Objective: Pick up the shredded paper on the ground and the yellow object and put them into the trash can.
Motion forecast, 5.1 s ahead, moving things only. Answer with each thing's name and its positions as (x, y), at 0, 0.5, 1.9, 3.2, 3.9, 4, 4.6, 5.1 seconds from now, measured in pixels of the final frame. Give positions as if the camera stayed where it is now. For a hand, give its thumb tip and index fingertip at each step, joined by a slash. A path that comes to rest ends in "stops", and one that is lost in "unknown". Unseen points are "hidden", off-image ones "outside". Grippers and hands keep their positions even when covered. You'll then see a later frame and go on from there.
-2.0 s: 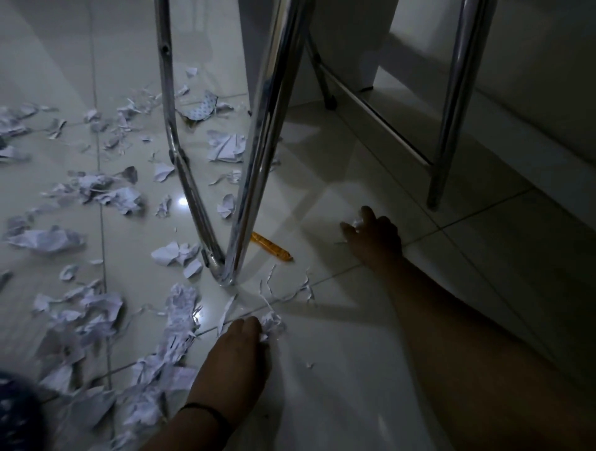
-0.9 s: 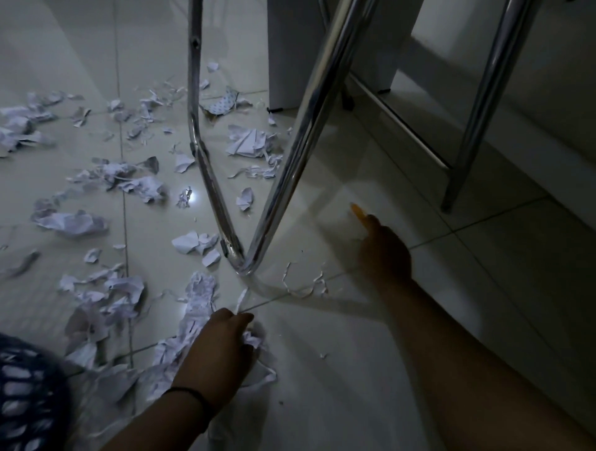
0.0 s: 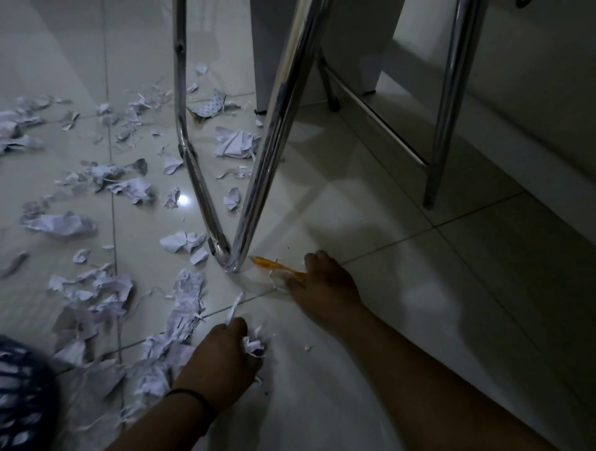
yellow pen-like object: (277, 267) (306, 254) outside outside stops
bunch of thin white paper strips: (279, 277) (300, 277) hidden hidden hidden hidden hidden hidden
long clump of shredded paper: (185, 305) (185, 305) (185, 305) (185, 305) (185, 305) (185, 305) (196, 343) (214, 350)
bunch of torn paper pieces: (102, 378) (102, 378) (102, 378) (102, 378) (102, 378) (102, 378) (107, 365) (113, 355)
left hand: (265, 342)/(252, 333) (250, 334)/(243, 337) unknown
right hand: (287, 276)/(305, 269) (323, 274)/(325, 282) unknown

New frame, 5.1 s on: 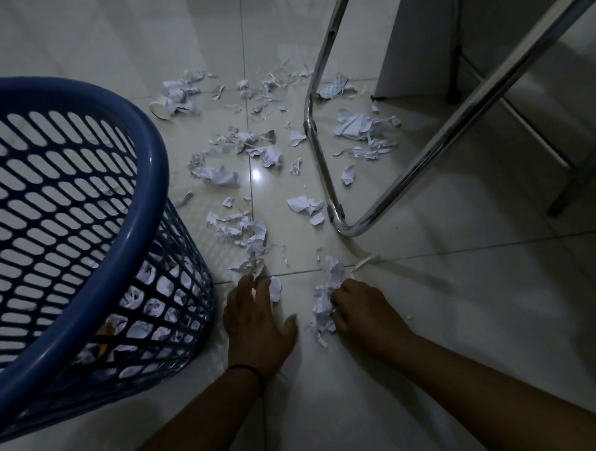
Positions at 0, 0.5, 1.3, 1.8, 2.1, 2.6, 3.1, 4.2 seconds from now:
long clump of shredded paper: (326, 298) (327, 289) (356, 254) (330, 49) outside outside hidden hidden
bunch of torn paper pieces: (259, 279) (272, 292) (302, 258) hidden outside outside hidden hidden
left hand: (296, 314)/(265, 274) (299, 322)/(291, 310) (327, 252)/(310, 268) outside outside outside outside (296, 312)/(294, 315)
right hand: (333, 310)/(334, 304) (311, 325)/(314, 295) (359, 233)/(354, 238) (337, 10)/(333, 22) outside outside (30, 32)/(51, 60) (332, 326)/(341, 328)

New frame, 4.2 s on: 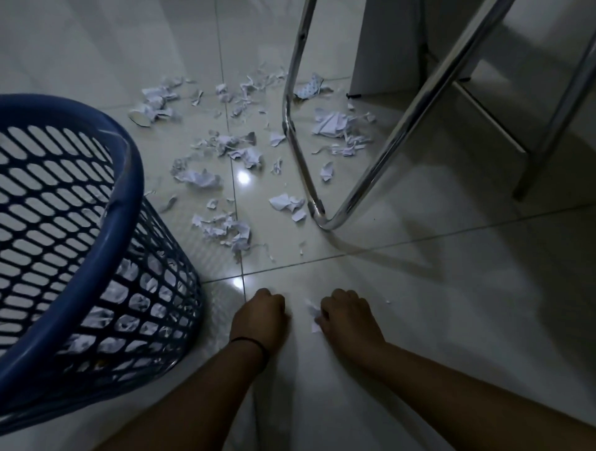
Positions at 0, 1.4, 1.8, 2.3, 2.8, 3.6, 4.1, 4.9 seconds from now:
flat white paper scrap: (317, 321) hidden hidden hidden hidden hidden (378, 218) hidden
tiny white paper shreds: hidden (246, 313) (256, 287) (246, 291) (241, 257) hidden hidden hidden
left hand: (282, 304)/(280, 307) (251, 310)/(255, 293) (256, 285)/(264, 300) (246, 298)/(256, 289) (238, 252)/(239, 245) (291, 291)/(299, 296) (326, 181)/(334, 220) outside/(19, 171)
right hand: (316, 315)/(325, 316) (313, 262)/(313, 263) (294, 246)/(304, 247) (275, 242)/(269, 238) (298, 255)/(304, 265) (384, 296)/(397, 308) (355, 203)/(355, 222) outside

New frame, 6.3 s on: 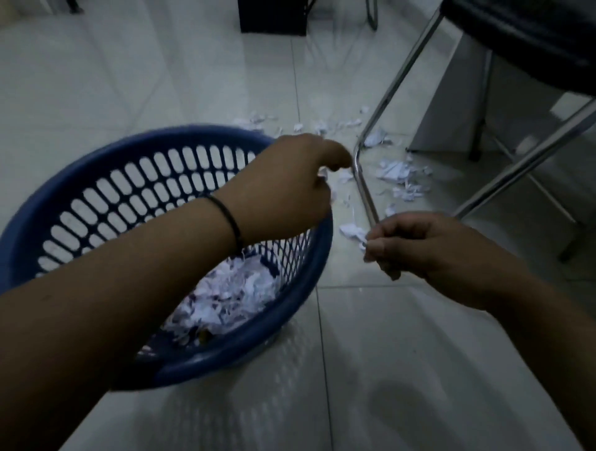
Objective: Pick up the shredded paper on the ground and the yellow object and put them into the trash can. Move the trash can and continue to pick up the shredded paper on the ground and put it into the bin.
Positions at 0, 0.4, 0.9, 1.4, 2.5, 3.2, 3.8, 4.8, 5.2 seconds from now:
blue plastic trash basket: (172, 256) (172, 256) (243, 271) (432, 268) (325, 255) stops
left hand: (329, 174)/(357, 154) (195, 145)/(217, 145) (136, 179)/(137, 165) (319, 188)/(306, 195) (169, 42)/(184, 46) (160, 103)/(168, 105) (180, 165)/(177, 167) (181, 171)/(201, 153) (197, 170)/(197, 171)
right hand: (369, 249)/(363, 254) (245, 192)/(231, 193) (341, 216)/(336, 175) (499, 183)/(490, 165) (264, 85)/(269, 89) (240, 119)/(247, 123) (235, 188)/(244, 190) (221, 211)/(219, 196) (202, 207)/(228, 205)

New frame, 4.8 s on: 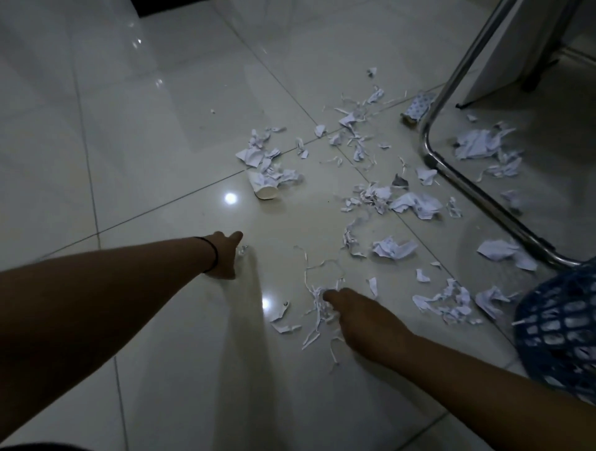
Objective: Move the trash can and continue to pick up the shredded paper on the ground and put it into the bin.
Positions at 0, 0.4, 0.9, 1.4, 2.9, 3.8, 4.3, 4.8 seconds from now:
tangle of white paper strips: (321, 307) (323, 306) (330, 271) (374, 331) (432, 290) (447, 283) (446, 271) (430, 274)
crumpled white paper piece: (394, 248) (394, 248) (394, 248) (394, 248) (386, 248) (433, 240) (392, 227) (365, 224)
cluster of white paper scraps: (448, 304) (448, 304) (448, 304) (448, 304) (465, 301) (450, 308) hidden hidden
left hand: (237, 274)/(239, 230) (247, 256)/(242, 253) (265, 260)/(269, 250) (309, 296)/(280, 297) (385, 255)/(363, 244) (418, 235)/(406, 256) (393, 231)/(392, 232) (364, 232)/(350, 213)
right hand: (347, 315)/(321, 290) (311, 319)/(330, 290) (340, 271)/(339, 277) (358, 335)/(373, 326) (436, 304)/(437, 295) (473, 292)/(468, 295) (447, 276)/(463, 271) (423, 279)/(445, 274)

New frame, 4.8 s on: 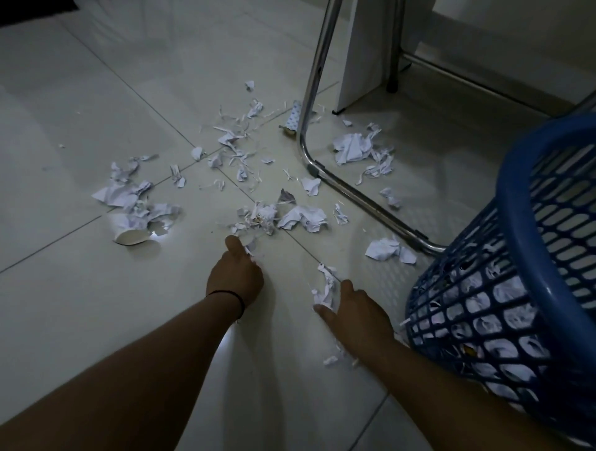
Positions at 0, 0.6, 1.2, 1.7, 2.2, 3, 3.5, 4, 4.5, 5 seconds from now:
tangle of white paper strips: (327, 288) (323, 288) (317, 130) outside outside hidden hidden hidden hidden hidden
crumpled white paper piece: (250, 252) (255, 254) (226, 136) hidden outside hidden hidden hidden hidden hidden
cluster of white paper scraps: hidden (327, 340) (471, 304) outside hidden hidden hidden hidden hidden hidden
left hand: (250, 261)/(232, 242) (251, 261)/(248, 267) (257, 127)/(241, 166) unknown
right hand: (314, 300)/(339, 287) (320, 277)/(325, 272) (314, 143)/(319, 163) outside outside outside (588, 117)/outside (400, 87)/(414, 100) (291, 347)/(322, 306) (365, 253)/(362, 253)

